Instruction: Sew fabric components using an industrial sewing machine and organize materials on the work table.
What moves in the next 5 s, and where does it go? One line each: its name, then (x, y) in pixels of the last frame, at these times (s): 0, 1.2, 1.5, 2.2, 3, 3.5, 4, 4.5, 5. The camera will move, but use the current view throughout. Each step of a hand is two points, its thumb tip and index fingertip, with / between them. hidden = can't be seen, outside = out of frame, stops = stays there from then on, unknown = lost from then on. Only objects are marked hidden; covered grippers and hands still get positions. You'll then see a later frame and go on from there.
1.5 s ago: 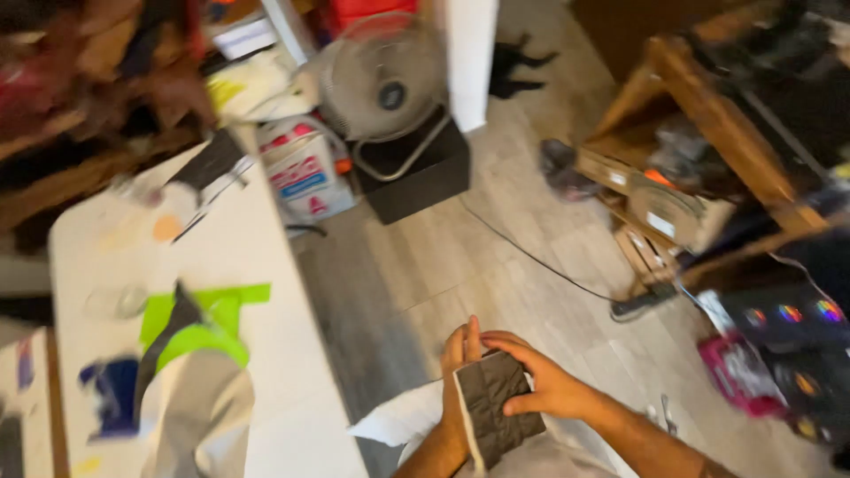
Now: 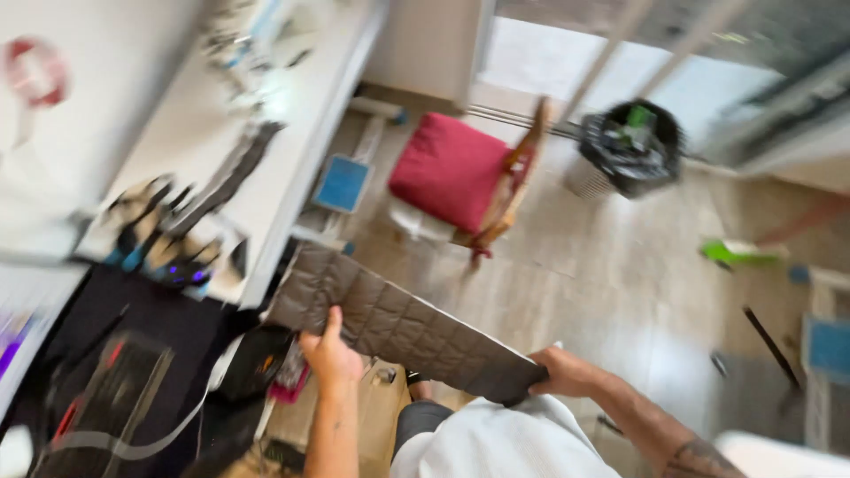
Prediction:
long dark quilted fabric strip: (398, 325) outside outside outside stops
left hand: (334, 308)/(323, 300) outside outside outside (523, 430)/(535, 413) (538, 451)/(556, 435) outside outside outside
right hand: (536, 393)/(537, 381) outside outside outside outside outside outside outside outside

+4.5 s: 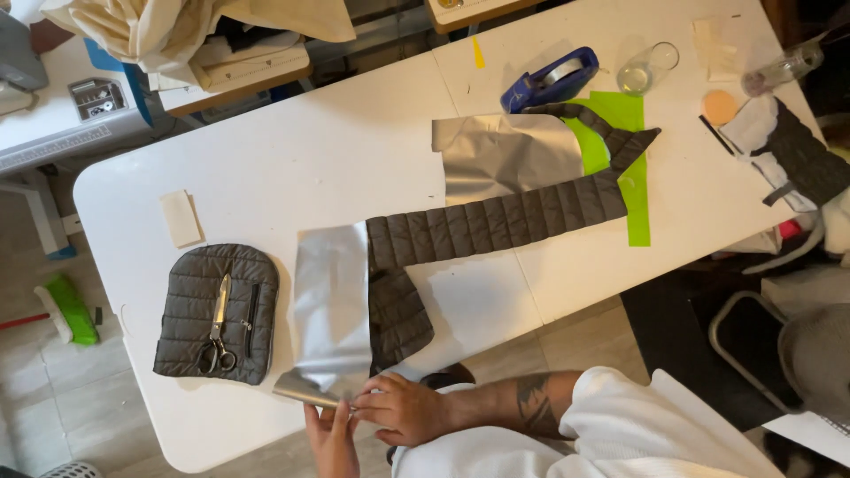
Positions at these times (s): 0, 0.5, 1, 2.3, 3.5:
long dark quilted fabric strip: (498, 224) (498, 224) (499, 183) (394, 216) (394, 216)
silver fabric strip with black backing: (329, 316) (326, 361) (323, 374) (322, 451) (495, 229)
left hand: (345, 402)/(318, 387) (340, 420)/(319, 405) (340, 438)/(324, 430) (372, 470)/(345, 452) (360, 470)/(333, 447)
right hand: (375, 427)/(353, 408) (431, 298)/(432, 289) (437, 195)/(448, 172) (372, 383)/(376, 384) (506, 235)/(519, 226)

